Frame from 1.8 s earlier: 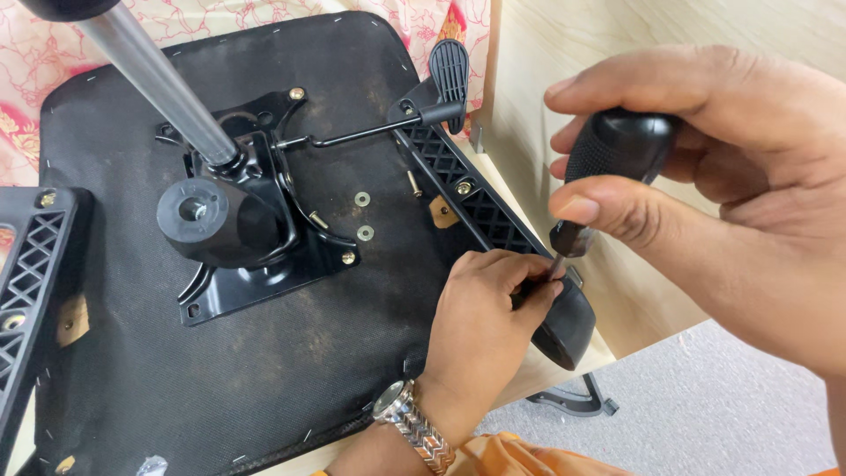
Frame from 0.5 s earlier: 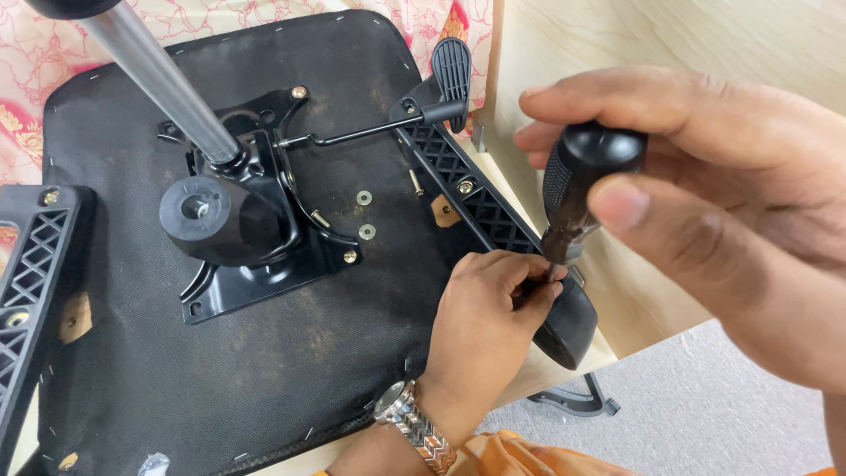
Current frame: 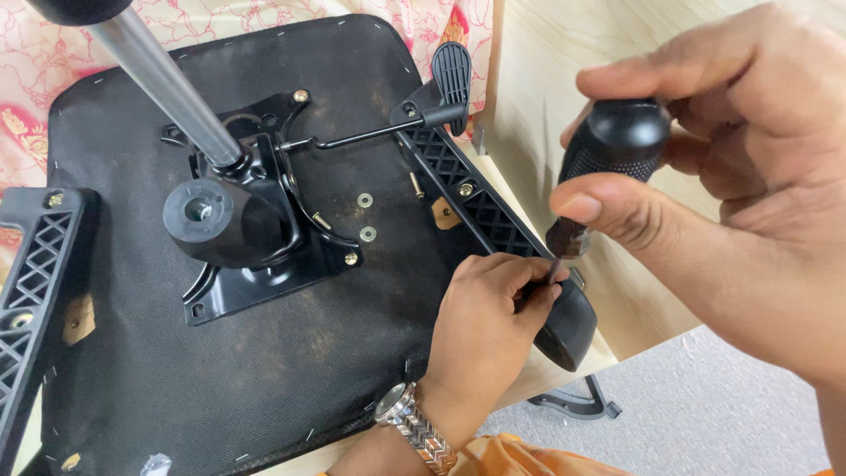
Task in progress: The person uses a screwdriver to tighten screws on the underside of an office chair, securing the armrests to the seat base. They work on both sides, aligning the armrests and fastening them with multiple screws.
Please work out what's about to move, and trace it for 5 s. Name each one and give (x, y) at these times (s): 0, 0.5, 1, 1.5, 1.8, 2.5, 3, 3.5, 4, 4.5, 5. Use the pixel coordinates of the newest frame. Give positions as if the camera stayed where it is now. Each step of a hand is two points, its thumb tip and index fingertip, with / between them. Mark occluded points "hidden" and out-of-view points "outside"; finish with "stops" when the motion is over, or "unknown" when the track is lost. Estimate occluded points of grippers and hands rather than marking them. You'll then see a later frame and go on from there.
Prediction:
black-handled screwdriver: (601, 169) (588, 195) (593, 184) (602, 197) (592, 184) (595, 184) (575, 178) (612, 168) (583, 180) (588, 186) (572, 197)
left hand: (556, 290)/(557, 274) (558, 292)/(549, 279) (555, 294)/(549, 279) (557, 293)/(553, 277) (552, 296)/(555, 278) (556, 292)/(549, 277) (554, 294)/(549, 281) (559, 291)/(556, 273) (555, 292)/(550, 278) (558, 292)/(552, 277) (557, 292)/(540, 286)
right hand: (575, 198)/(614, 88) (563, 227)/(552, 137) (563, 230)/(573, 116) (602, 206)/(559, 148) (557, 249)/(536, 117) (568, 222)/(559, 124) (557, 220)/(558, 117) (560, 197)/(583, 106) (542, 237)/(560, 115) (606, 196)/(573, 110) (538, 254)/(544, 140)

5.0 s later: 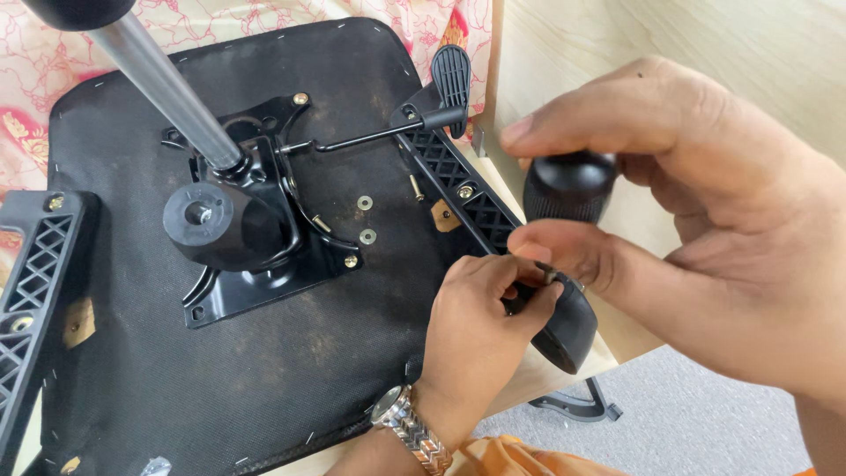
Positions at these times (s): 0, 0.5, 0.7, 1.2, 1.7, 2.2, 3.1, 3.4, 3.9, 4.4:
black-handled screwdriver: (567, 198) (560, 212) (575, 217) (604, 220) (637, 265) (675, 267) (637, 226) (685, 207) (646, 291) (667, 225)
right hand: (534, 256)/(538, 142) (540, 250)/(522, 156) (528, 274)/(538, 154) (593, 266)/(584, 150) (598, 339)/(597, 216) (653, 313)/(666, 182) (598, 272)/(631, 141) (610, 242)/(708, 117) (610, 331)/(618, 237) (611, 238)/(654, 161)

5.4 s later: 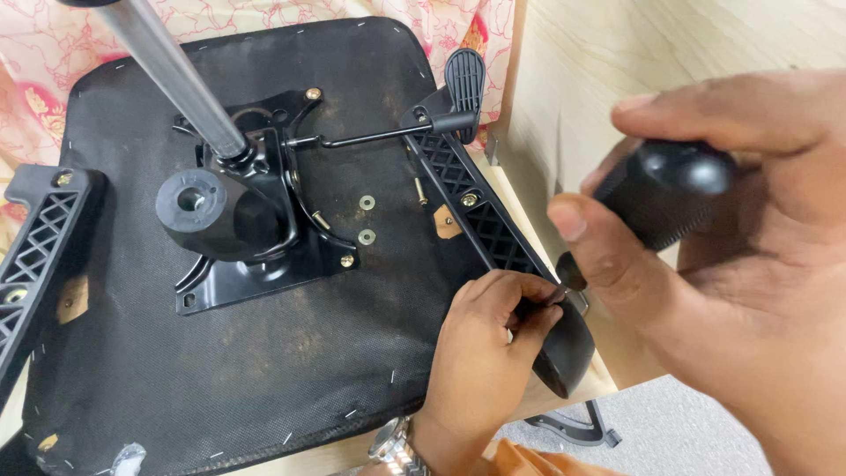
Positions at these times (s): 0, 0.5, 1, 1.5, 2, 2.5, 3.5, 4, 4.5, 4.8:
black-handled screwdriver: (645, 205) (664, 216) (603, 218) (671, 233) (613, 249) (698, 235) (599, 216) (603, 230) (654, 215) (606, 213)
right hand: (576, 209)/(656, 110) (610, 208)/(655, 151) (544, 238)/(570, 151) (576, 186)/(639, 171) (660, 271)/(591, 200) (614, 190)/(669, 152) (528, 259)/(581, 134) (574, 255)/(605, 158) (582, 208)/(625, 156) (608, 220)/(574, 140)

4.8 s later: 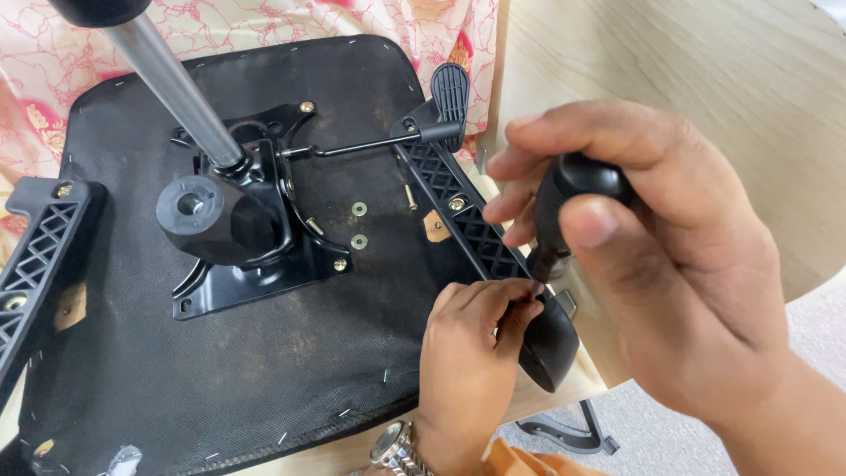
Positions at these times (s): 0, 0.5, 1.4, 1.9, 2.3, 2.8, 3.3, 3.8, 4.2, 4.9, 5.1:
black-handled screwdriver: (566, 205) (602, 224) (552, 242) (595, 234) (586, 214) (566, 231) (575, 238) (596, 236) (568, 239) (575, 197) (572, 206)
right hand: (565, 209)/(538, 140) (525, 232)/(566, 155) (543, 265)/(545, 181) (532, 256)/(567, 182) (559, 243)/(572, 171) (533, 286)/(534, 184) (532, 276)/(574, 177) (579, 244)/(572, 183) (518, 292)/(531, 184) (563, 228)/(573, 124) (530, 263)/(600, 153)

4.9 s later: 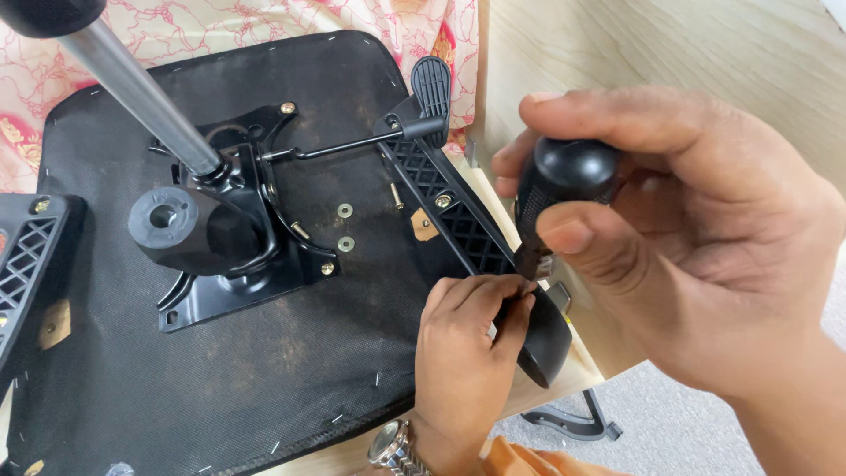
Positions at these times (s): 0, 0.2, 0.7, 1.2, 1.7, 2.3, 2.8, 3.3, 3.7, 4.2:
black-handled screwdriver: (560, 193) (558, 203) (586, 202) (596, 213) (556, 218) (533, 251) (525, 289) (544, 269) (557, 255) (571, 285)
left hand: (527, 298)/(523, 286) (528, 299)/(522, 288) (526, 300)/(521, 288) (531, 297)/(525, 283) (524, 304)/(516, 293) (526, 309)/(513, 285) (519, 309)/(514, 305) (519, 316)/(515, 294) (521, 307)/(521, 289) (520, 319)/(514, 292)
right hand: (549, 227)/(555, 117) (517, 263)/(584, 147) (529, 234)/(600, 137) (540, 227)/(557, 143) (519, 263)/(532, 156) (527, 289)/(511, 195) (543, 297)/(509, 242) (526, 328)/(545, 195) (527, 301)/(524, 217) (526, 320)/(510, 254)

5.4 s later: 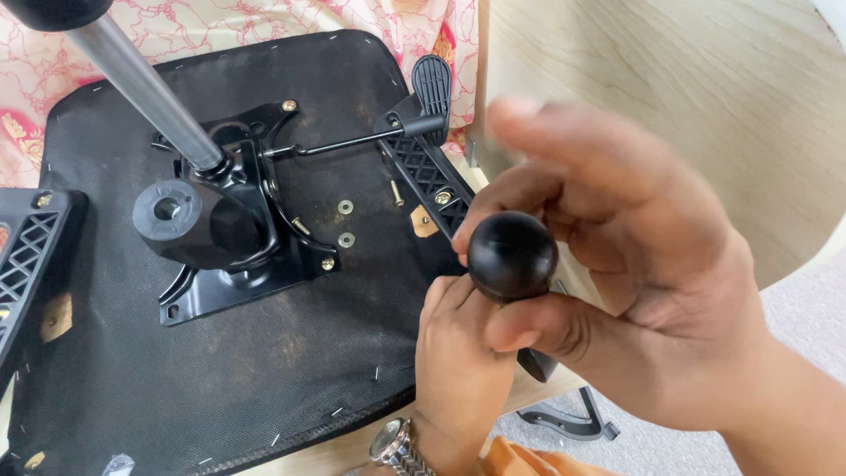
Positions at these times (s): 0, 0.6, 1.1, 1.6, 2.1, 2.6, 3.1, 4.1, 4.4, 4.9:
black-handled screwdriver: (512, 258) (601, 241) (565, 248) (571, 270) (557, 279) (585, 255) (580, 249) (603, 267) (583, 268) (604, 297)
left hand: (527, 314)/(516, 301) (522, 302)/(516, 293) (517, 302)/(516, 289) (520, 310)/(503, 299) (518, 311)/(515, 282) (524, 305)/(520, 292) (522, 312)/(512, 293) (523, 304)/(517, 286) stops
right hand: (495, 341)/(490, 171) (526, 280)/(586, 196) (560, 304)/(527, 218) (516, 338)/(523, 229) (523, 340)/(529, 217) (576, 309)/(539, 220) (514, 300)/(598, 186) (536, 303)/(552, 219) (543, 311)/(551, 217) (533, 326)/(540, 265)

